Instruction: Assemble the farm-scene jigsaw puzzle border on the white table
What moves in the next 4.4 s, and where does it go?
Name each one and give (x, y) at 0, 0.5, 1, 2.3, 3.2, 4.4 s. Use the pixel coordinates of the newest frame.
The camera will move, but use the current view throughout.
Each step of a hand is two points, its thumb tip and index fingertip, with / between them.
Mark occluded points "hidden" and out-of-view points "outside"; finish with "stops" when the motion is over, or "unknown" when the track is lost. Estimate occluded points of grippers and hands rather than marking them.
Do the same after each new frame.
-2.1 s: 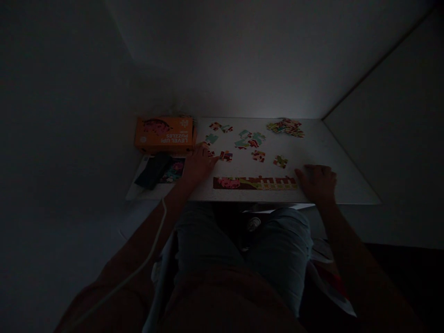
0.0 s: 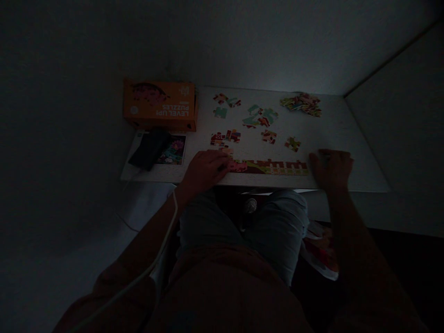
dark red barn puzzle piece: (233, 136) (233, 136) (233, 136) (233, 128) (226, 142) (224, 143)
red and white barn puzzle piece: (218, 139) (218, 139) (218, 139) (199, 125) stops
left hand: (228, 168)/(233, 162) (227, 171)/(233, 163) (229, 171)/(233, 164) (222, 147)/(213, 133) (223, 153)/(228, 145) (222, 158)/(227, 149)
right hand: (310, 158)/(320, 152) (310, 158)/(319, 153) (311, 158)/(319, 152) (234, 134)/(236, 125) (233, 158)/(225, 147) (229, 162)/(222, 148)

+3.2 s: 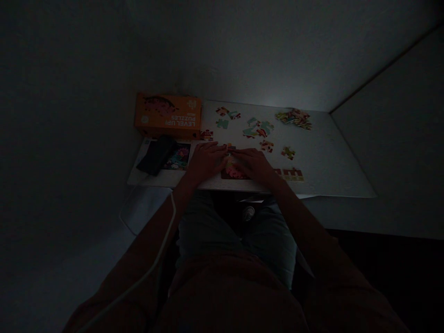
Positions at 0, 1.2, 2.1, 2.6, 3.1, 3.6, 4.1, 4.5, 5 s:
red and white barn puzzle piece: (207, 135) (207, 135) (207, 135) (207, 135) (210, 135) (217, 137) (222, 138) (222, 137) (226, 141)
left hand: (226, 160)/(231, 153) (226, 165)/(230, 156) (226, 163)/(224, 154) (224, 160)/(219, 143) (231, 164)/(218, 140) (231, 169)/(224, 143) (232, 168)/(224, 140) (230, 167)/(224, 141) (231, 168)/(227, 144)
right hand: (236, 165)/(228, 155) (232, 168)/(225, 156) (302, 165)/(301, 158) (288, 156)/(291, 151) (290, 157)/(292, 152) (292, 156)/(294, 152) (254, 148)/(253, 144) (227, 143)/(223, 135) (232, 144)/(229, 137)

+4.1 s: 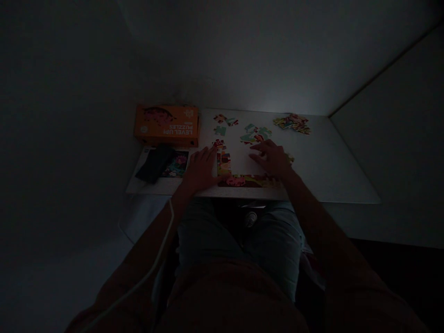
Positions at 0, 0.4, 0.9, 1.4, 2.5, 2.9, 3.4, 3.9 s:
left hand: (229, 175)/(221, 148) (227, 174)/(221, 148) (228, 175)/(224, 151) (228, 176)/(225, 152) (228, 176)/(229, 154) (226, 156)/(225, 143) (233, 127)/(228, 122) (228, 129)/(229, 122)
right hand: (252, 154)/(250, 150) (225, 149)/(221, 142) (229, 151)/(227, 144) (230, 164)/(224, 153) (239, 163)/(236, 151) (308, 156)/(305, 151) (302, 157)/(303, 153) (302, 158)/(304, 153)

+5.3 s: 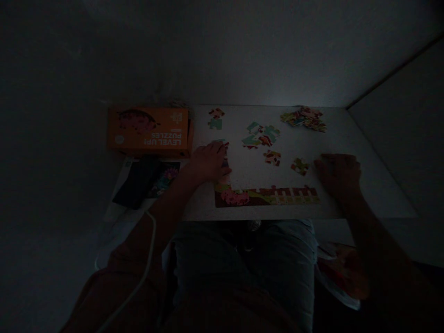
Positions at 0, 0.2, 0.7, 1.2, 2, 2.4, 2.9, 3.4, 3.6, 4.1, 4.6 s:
teal piece with striped roof: (266, 141) (266, 141) (266, 141) (266, 141) (266, 141) (266, 141) (266, 141) (266, 139) (275, 139) (280, 140) (234, 144)
left hand: (228, 167)/(228, 148) (229, 169)/(227, 148) (228, 174)/(225, 149) (234, 181)/(226, 149) (240, 181)/(228, 151) (231, 180)/(226, 150) (230, 158)/(219, 136) (230, 158)/(220, 137) (230, 156)/(220, 137) (230, 157)/(219, 137) (231, 161)/(219, 137)
right hand: (317, 163)/(322, 157) (316, 163)/(322, 157) (317, 163)/(323, 156) (316, 164)/(323, 156) (316, 164)/(321, 157) (316, 164)/(320, 158) (306, 160)/(303, 153) (256, 152)/(254, 142) (272, 145)/(274, 134) (273, 141)/(282, 137) (236, 148)/(231, 140)

